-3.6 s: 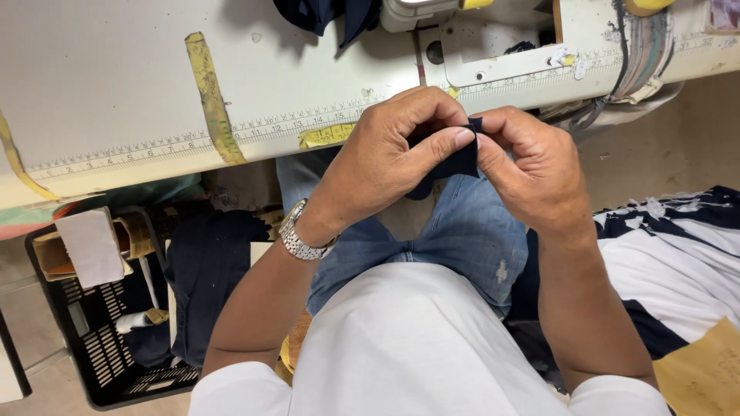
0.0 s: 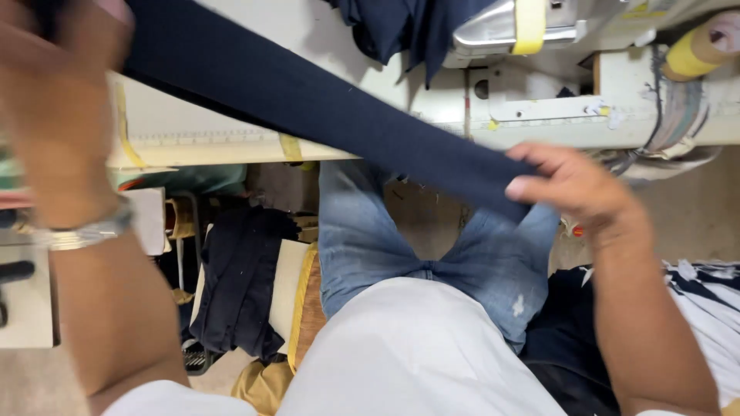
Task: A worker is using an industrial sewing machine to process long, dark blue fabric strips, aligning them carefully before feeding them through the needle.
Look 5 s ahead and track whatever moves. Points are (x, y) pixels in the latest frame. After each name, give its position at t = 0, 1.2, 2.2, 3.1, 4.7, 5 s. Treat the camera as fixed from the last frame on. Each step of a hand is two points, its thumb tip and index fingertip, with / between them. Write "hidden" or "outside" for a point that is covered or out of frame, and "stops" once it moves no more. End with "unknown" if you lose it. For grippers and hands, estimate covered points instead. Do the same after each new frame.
stack of dark blue fabric strips: (295, 98) (405, 114) stops
dark blue fabric strip: hidden hidden (414, 112) (484, 168) (523, 17) outside
metal tweezers: hidden hidden hidden hidden (577, 10) (584, 54)
right hand: (506, 193)/(496, 173) (605, 105)/(624, 91) (551, 99)/(574, 134) (513, 143)/(506, 144) (574, 16)/(585, 23) (588, 51)/(590, 54)

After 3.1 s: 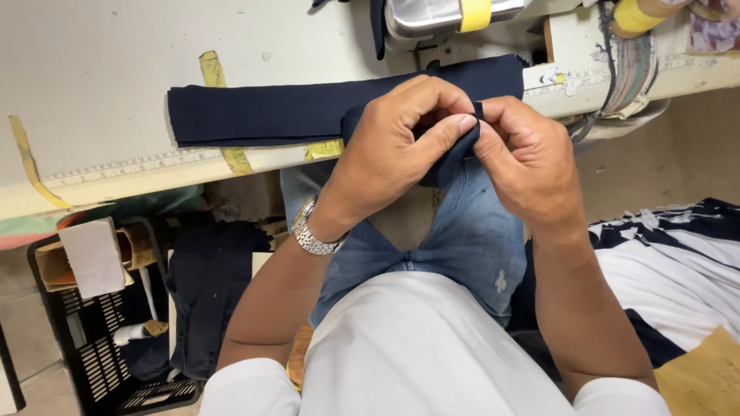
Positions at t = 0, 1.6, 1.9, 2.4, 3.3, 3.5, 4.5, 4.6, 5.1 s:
dark blue fabric strip: (445, 156) outside outside hidden hidden hidden hidden hidden hidden
dark blue fabric strip: hidden hidden hidden (347, 106) (304, 105) (435, 125) (446, 141) (470, 101) outside
metal tweezers: hidden outside (532, 17) (550, 85) hidden hidden hidden hidden outside
left hand: (468, 119)/(466, 126) outside outside (502, 92)/(505, 87) (67, 99)/(37, 73) (392, 111)/(395, 111) (467, 118)/(458, 98) (476, 59)/(481, 45) outside
right hand: (471, 123)/(464, 125) outside (535, 13)/(538, 16) (577, 72)/(576, 73) (538, 67)/(560, 100) (470, 108)/(467, 110) (479, 121)/(464, 120) (510, 59)/(501, 63) outside

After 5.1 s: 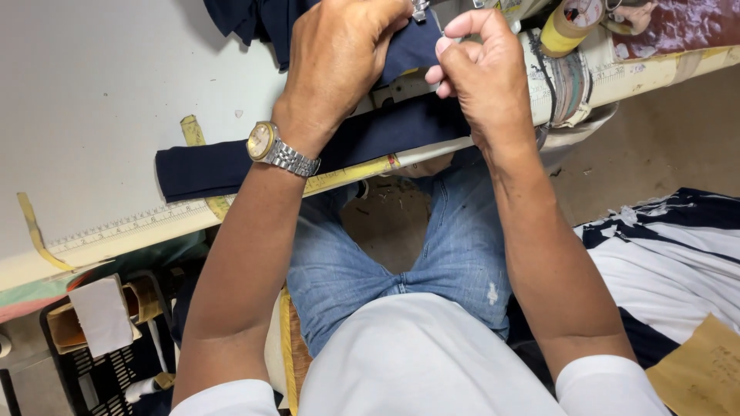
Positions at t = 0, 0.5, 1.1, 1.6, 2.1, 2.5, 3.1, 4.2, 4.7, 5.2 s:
dark blue fabric strip: (407, 49) (341, 12) hidden hidden hidden hidden hidden hidden hidden hidden
dark blue fabric strip: hidden hidden (315, 147) (411, 117) (246, 167) (413, 186) (405, 183) hidden hidden hidden
metal tweezers: (438, 23) (465, 64) (492, 107) hidden hidden hidden hidden (431, 21) (481, 112) hidden
left hand: (390, 22)/(398, 22) outside/(351, 5) (443, 118)/(442, 122) (373, 142)/(381, 100) (113, 157)/(93, 144) (408, 156)/(403, 164) (410, 156)/(401, 148) unknown
right hand: (441, 40)/(450, 31) (475, 74)/(482, 69) (515, 105)/(508, 110) (456, 83)/(465, 108) (439, 119)/(437, 130) (432, 154)/(422, 153) (424, 171)/(411, 158) (436, 30)/(444, 35) (496, 100)/(498, 97) (449, 112)/(474, 137)

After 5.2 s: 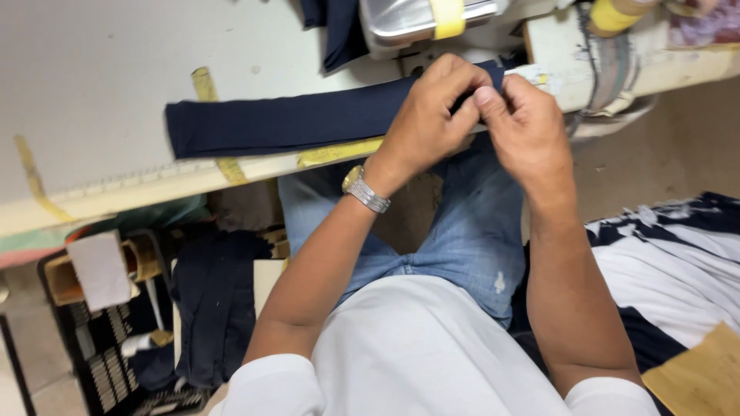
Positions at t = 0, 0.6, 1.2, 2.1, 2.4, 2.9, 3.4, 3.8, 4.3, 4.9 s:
dark blue fabric strip: (338, 116) (303, 128) (440, 156) (431, 157) (448, 115) (462, 9) hidden hidden hidden hidden
dark blue fabric strip: hidden hidden hidden hidden hidden hidden hidden (338, 113) (340, 113) (442, 76)
metal tweezers: hidden hidden hidden hidden hidden outside (515, 45) (529, 85) hidden hidden
left hand: (484, 102)/(478, 90) (91, 112)/(88, 101) (455, 120)/(443, 125) (456, 126)/(442, 122) (448, 84)/(447, 62) outside unknown
right hand: (489, 87)/(512, 117) (512, 81)/(520, 76) (458, 128)/(449, 125) (450, 167)/(438, 133) (475, 88)/(462, 84) (492, 7)/outside (506, 27)/(513, 28) (551, 77)/(553, 77) (531, 81)/(516, 86) (496, 58)/(508, 79)

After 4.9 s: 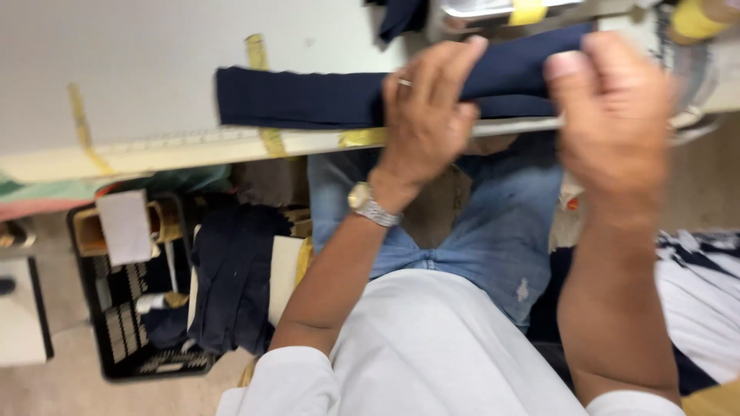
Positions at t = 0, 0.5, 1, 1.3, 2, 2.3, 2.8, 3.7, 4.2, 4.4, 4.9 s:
dark blue fabric strip: (503, 69) (320, 105) (506, 149) (498, 158) (539, 28) (538, 6) hidden hidden hidden hidden hidden
dark blue fabric strip: hidden hidden hidden hidden hidden hidden hidden (402, 99) (405, 81) (354, 101) (502, 150)
left hand: (456, 104)/(466, 48) (176, 59)/(165, 53) (520, 122)/(508, 126) (523, 125)/(505, 128) outside outside unknown
right hand: (566, 56)/(575, 80) (540, 91)/(553, 83) (530, 125)/(522, 117) (526, 129)/(517, 125) (578, 13)/outside outside outside (575, 93)/(572, 103) (631, 73)/(642, 87) (543, 94)/(557, 108) (514, 129)/(507, 127)

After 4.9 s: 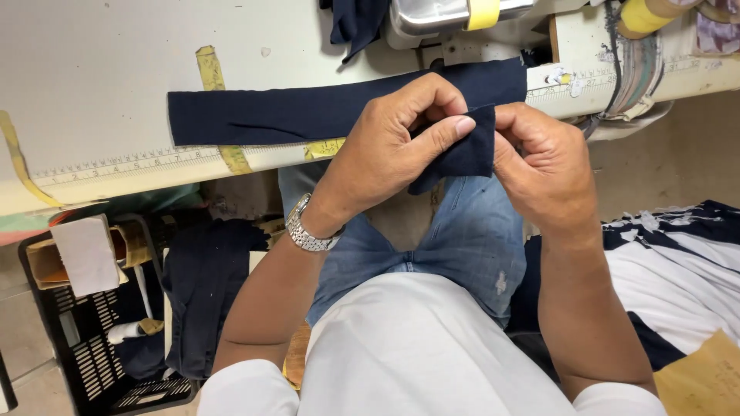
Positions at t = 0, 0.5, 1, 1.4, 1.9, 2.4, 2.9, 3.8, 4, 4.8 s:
dark blue fabric strip: (465, 153) (459, 156) (462, 128) (494, 2) outside hidden hidden hidden hidden hidden
dark blue fabric strip: hidden hidden hidden hidden hidden (345, 107) (346, 108) (359, 75) (280, 105) (454, 161)
metal tweezers: hidden hidden hidden outside outside (533, 31) (539, 87) hidden hidden hidden
left hand: (470, 124)/(459, 128) (464, 125)/(457, 118) (453, 104)/(453, 83) outside outside (505, 85)/(509, 75) (503, 94)/(498, 99) (114, 95)/(109, 75) (30, 115)/outside (472, 128)/(459, 133)
right hand: (475, 130)/(468, 128) (482, 135)/(465, 123) (490, 105)/(470, 101) (525, 3)/outside outside (596, 78)/(602, 73) (565, 82)/(545, 92) (579, 48)/(591, 36) (526, 70)/(534, 75) (482, 138)/(468, 134)

